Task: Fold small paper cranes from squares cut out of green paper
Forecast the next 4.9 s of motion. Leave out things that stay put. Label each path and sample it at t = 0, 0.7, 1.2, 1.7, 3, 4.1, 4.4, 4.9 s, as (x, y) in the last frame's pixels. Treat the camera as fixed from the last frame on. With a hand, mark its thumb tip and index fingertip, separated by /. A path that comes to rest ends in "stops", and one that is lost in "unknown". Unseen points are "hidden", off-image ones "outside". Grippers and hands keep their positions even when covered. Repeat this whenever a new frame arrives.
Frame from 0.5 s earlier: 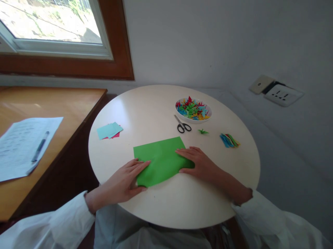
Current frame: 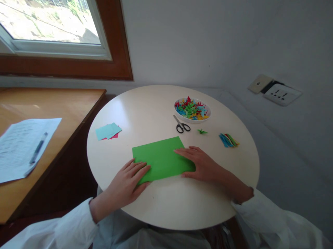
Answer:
green paper sheet: (161, 160) (165, 158) (166, 157) (165, 156) (164, 154) (167, 154) stops
left hand: (148, 182)/(151, 168) (149, 175)/(153, 169) (147, 168)/(149, 167) (145, 156)/(147, 157) (145, 152)/(143, 143) (175, 175)/(178, 158) stops
right hand: (181, 176)/(174, 151) (191, 170)/(183, 163) (189, 165)/(183, 160) (187, 158)/(185, 158) (184, 149)/(191, 154) (186, 146)/(190, 153) stops

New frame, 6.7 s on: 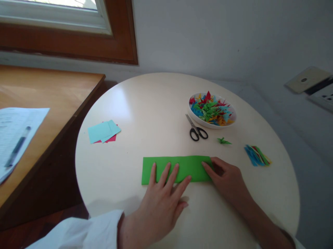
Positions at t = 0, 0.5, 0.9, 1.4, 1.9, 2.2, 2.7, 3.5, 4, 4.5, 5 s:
right hand: (203, 163)/(208, 171) (204, 162)/(209, 171) (203, 162)/(208, 171) (204, 162)/(204, 154) (205, 164)/(202, 164) stops

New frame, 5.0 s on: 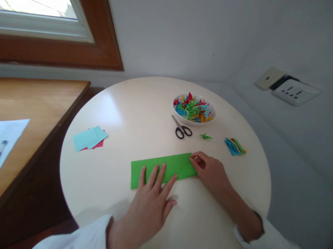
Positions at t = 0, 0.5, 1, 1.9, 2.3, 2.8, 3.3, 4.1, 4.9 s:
left hand: (174, 198)/(178, 176) (179, 195)/(183, 176) (191, 192)/(191, 173) (182, 192)/(183, 174) (156, 195)/(161, 178) (132, 200)/(137, 181) (134, 199)/(135, 180) (162, 193)/(163, 174) (139, 197)/(144, 178)
right hand: (192, 160)/(191, 160) (191, 159)/(190, 159) (199, 160)/(196, 158) (187, 186)/(182, 172) (188, 185)/(181, 171) (188, 185)/(181, 171) (187, 183)/(179, 172) (172, 190)/(167, 174) (198, 187)/(188, 174)

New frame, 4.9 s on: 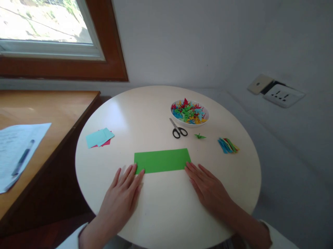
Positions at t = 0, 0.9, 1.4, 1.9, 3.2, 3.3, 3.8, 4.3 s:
green paper sheet: (162, 160) (163, 161) (161, 157) (162, 142) (169, 134) (169, 134) (168, 136) (166, 144)
left hand: (139, 187)/(144, 171) (152, 173)/(153, 157) (151, 167)/(153, 161) (158, 141)/(160, 144) (153, 135)/(152, 139) (149, 132)/(149, 137) (159, 136)/(163, 127) (161, 142)/(161, 146)
right hand: (192, 179)/(183, 169) (188, 175)/(183, 168) (169, 162)/(166, 158) (165, 140)/(165, 143) (187, 130)/(184, 132) (191, 128)/(187, 131) (179, 135)/(177, 138) (169, 142)/(166, 143)

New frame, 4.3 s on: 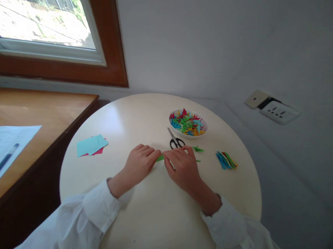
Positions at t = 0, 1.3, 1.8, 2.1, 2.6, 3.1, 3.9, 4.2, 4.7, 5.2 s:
green paper sheet: (163, 157) (163, 145) (165, 151) (165, 159) (164, 161) (162, 162) (159, 165) (160, 165) (160, 172) (160, 175)
left hand: (157, 155)/(158, 158) (152, 144)/(152, 149) (155, 151)/(155, 139) (160, 155)/(162, 145) (168, 172)/(159, 140) (160, 163)/(161, 142) (156, 152)/(158, 148) (155, 154)/(155, 144) (146, 158)/(153, 144) (155, 161)/(161, 152)
right hand: (166, 155)/(163, 156) (172, 147)/(168, 146) (170, 148)/(168, 151) (168, 151)/(166, 151) (166, 152)/(169, 158) (168, 149)/(171, 158) (172, 150)/(175, 158) (172, 150)/(172, 156) (171, 156)/(177, 164) (172, 159)/(177, 166)

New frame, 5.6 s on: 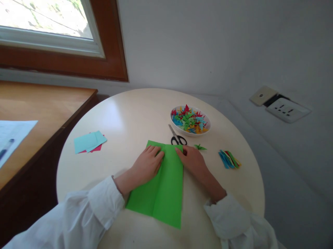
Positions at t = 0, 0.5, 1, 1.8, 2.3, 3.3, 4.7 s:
green paper sheet: (160, 181) (160, 181) (159, 183) (159, 181) (158, 178) (155, 172) (155, 170)
left hand: (162, 159)/(164, 156) (163, 160)/(166, 147) (163, 158)/(165, 145) (163, 157)/(166, 145) (158, 156)/(161, 147) (153, 158)/(153, 146) (153, 164)/(154, 150)
right hand: (176, 149)/(179, 157) (177, 149)/(179, 154) (178, 150)/(179, 156) (177, 155)/(182, 163) (173, 155)/(176, 163) (168, 150)/(174, 161) (169, 160)/(177, 172)

